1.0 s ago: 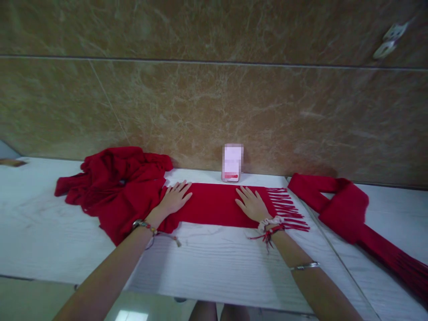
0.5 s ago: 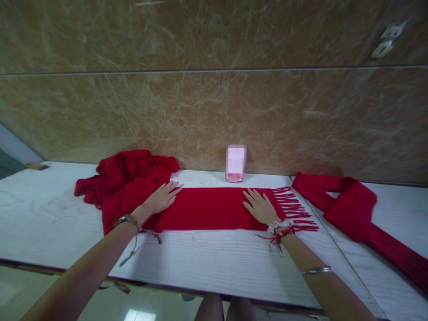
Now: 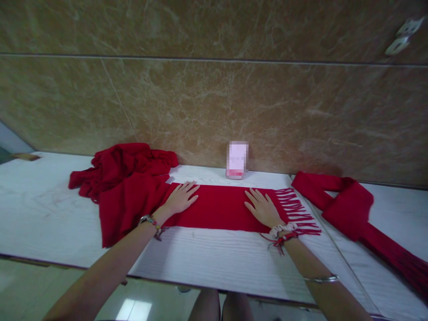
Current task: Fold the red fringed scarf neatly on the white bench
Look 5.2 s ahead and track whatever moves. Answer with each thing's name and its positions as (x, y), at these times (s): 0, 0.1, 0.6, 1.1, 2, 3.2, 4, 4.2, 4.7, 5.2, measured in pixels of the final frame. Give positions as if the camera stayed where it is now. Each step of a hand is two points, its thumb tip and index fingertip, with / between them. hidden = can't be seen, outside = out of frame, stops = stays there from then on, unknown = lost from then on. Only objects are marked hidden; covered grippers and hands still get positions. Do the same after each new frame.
red fringed scarf: (199, 207) (198, 207) (210, 208) (216, 209) (214, 210) (210, 209) (213, 203) (214, 203) (216, 201) (227, 209)
left hand: (195, 196)/(198, 187) (188, 195)/(191, 186) (208, 194)/(209, 186) (212, 193)/(213, 183) (216, 195)/(216, 187) (206, 194)/(206, 186) (208, 234)/(214, 219) (203, 227)/(211, 224) (219, 224)/(224, 223) (224, 214)/(226, 212)
right hand: (246, 203)/(244, 192) (246, 203)/(244, 192) (246, 203)/(244, 192) (233, 203)/(232, 190) (239, 203)/(235, 192) (244, 198)/(241, 189) (244, 228)/(237, 219) (245, 232)/(238, 228) (247, 221)/(238, 217) (253, 203)/(247, 204)

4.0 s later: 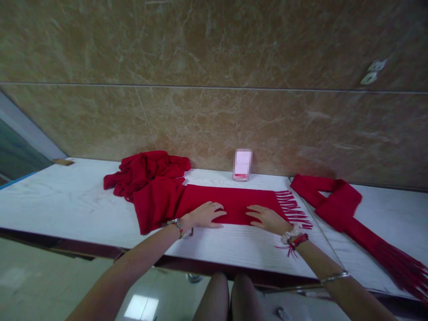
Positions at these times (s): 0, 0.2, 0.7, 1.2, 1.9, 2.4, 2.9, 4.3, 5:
red fringed scarf: (224, 201) (225, 201) (227, 199) (237, 206) (230, 206) (220, 206) (223, 207) (228, 205) (229, 210)
left hand: (221, 226)/(226, 214) (217, 220)/(223, 218) (230, 218)/(234, 217) (235, 210)/(236, 208) (232, 194)/(232, 197) (209, 181)/(211, 182) (210, 188)/(206, 184) (211, 206)/(215, 190) (213, 193)/(209, 177)
right hand: (250, 221)/(244, 214) (251, 224)/(246, 221) (253, 216)/(246, 213) (258, 201)/(253, 201) (256, 228)/(251, 228) (294, 217)/(287, 216) (293, 213)/(282, 211) (255, 212)/(251, 215) (282, 207)/(275, 203)

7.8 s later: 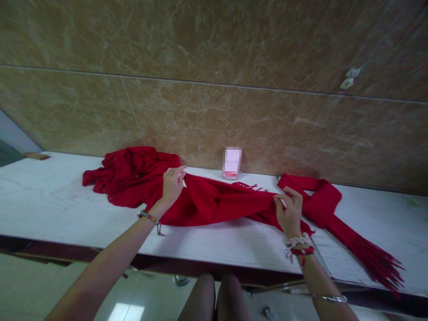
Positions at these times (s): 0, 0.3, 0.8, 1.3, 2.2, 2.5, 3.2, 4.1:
red fringed scarf: (215, 202) (218, 203) (227, 207) (227, 200) (217, 196) (216, 196) (220, 193) (221, 197)
left hand: (184, 174)/(188, 168) (190, 180)/(198, 173) (215, 205)/(226, 201) (217, 215)/(227, 206) (209, 184)/(216, 178) (209, 184)/(215, 177) (208, 193)/(217, 184) (202, 184)/(211, 175)
right hand: (274, 198)/(270, 197) (272, 195)/(268, 196) (239, 204)/(232, 202) (236, 207)/(235, 209) (229, 206)/(227, 204) (231, 202)/(229, 203) (237, 191)/(234, 194) (255, 185)/(248, 184)

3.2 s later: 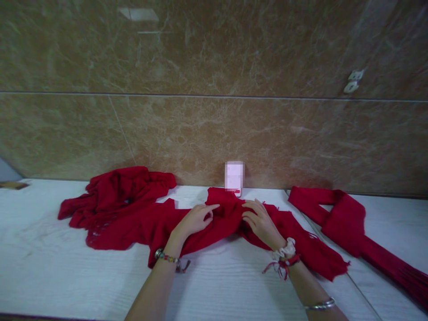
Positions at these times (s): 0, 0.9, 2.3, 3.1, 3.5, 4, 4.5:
red fringed scarf: (224, 218) (226, 223) (233, 223) (232, 219) (234, 219) (228, 224) (229, 225)
left hand: (209, 218)/(219, 206) (201, 208)/(212, 196) (218, 221)/(227, 202) (216, 215)/(226, 199) (217, 210)/(224, 198) (191, 199)/(198, 187) (214, 221)/(225, 207)
right hand: (245, 215)/(241, 218) (266, 206)/(256, 204) (260, 211)/(250, 208) (260, 206)/(255, 207) (260, 206)/(256, 207) (275, 203)/(269, 204) (250, 221)/(245, 219)

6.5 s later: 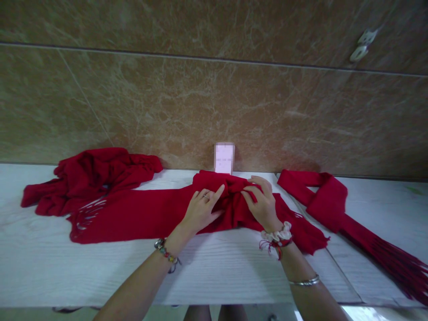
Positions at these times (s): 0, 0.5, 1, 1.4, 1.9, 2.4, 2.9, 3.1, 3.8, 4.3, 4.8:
red fringed scarf: (229, 203) (228, 202) (217, 204) (219, 204) (221, 207) (223, 206) (221, 198) (223, 202) (219, 210) (215, 210) (213, 209)
left hand: (222, 209)/(223, 184) (215, 201)/(216, 179) (186, 187)/(189, 167) (203, 203)/(211, 182) (209, 224)/(222, 194) (208, 216)/(221, 195) (174, 174)/(167, 159) (177, 180)/(177, 168) (196, 214)/(213, 192) (192, 185)/(187, 162) (187, 182)/(186, 164)
right hand: (244, 190)/(240, 190) (245, 189)/(241, 189) (260, 187)/(254, 185) (240, 200)/(233, 197) (241, 210)/(234, 209) (239, 207)/(236, 213) (275, 180)/(273, 179) (275, 181)/(274, 178) (233, 221)/(229, 213) (218, 236)/(221, 209) (228, 207)/(224, 206)

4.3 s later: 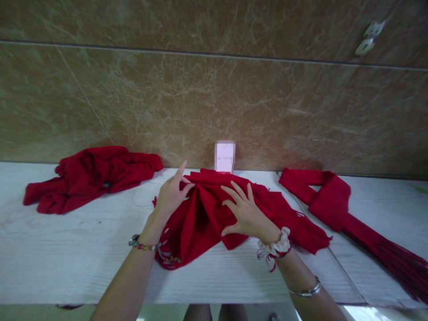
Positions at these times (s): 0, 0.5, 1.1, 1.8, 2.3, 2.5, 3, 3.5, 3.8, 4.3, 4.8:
red fringed scarf: (215, 209) (213, 207) (220, 213) (221, 211) (225, 199) (217, 198) (218, 197) (226, 195) (227, 196) (231, 197) (217, 202)
left hand: (192, 183)/(187, 160) (187, 180)/(186, 162) (172, 183)/(178, 172) (186, 205)/(203, 183) (179, 178)/(177, 166) (186, 184)/(184, 172) (186, 217)/(189, 185) (200, 210)/(189, 178) (194, 198)/(182, 173) (207, 203)/(206, 176) (153, 185)/(151, 163)
right hand: (218, 235)/(221, 207) (229, 205)/(225, 204) (258, 191)/(250, 185) (237, 199)/(237, 202) (260, 182)/(256, 181) (231, 205)/(222, 202) (235, 198)/(227, 199) (256, 188)/(245, 185) (255, 188)/(244, 186) (259, 183)/(251, 180) (244, 192)/(235, 187)

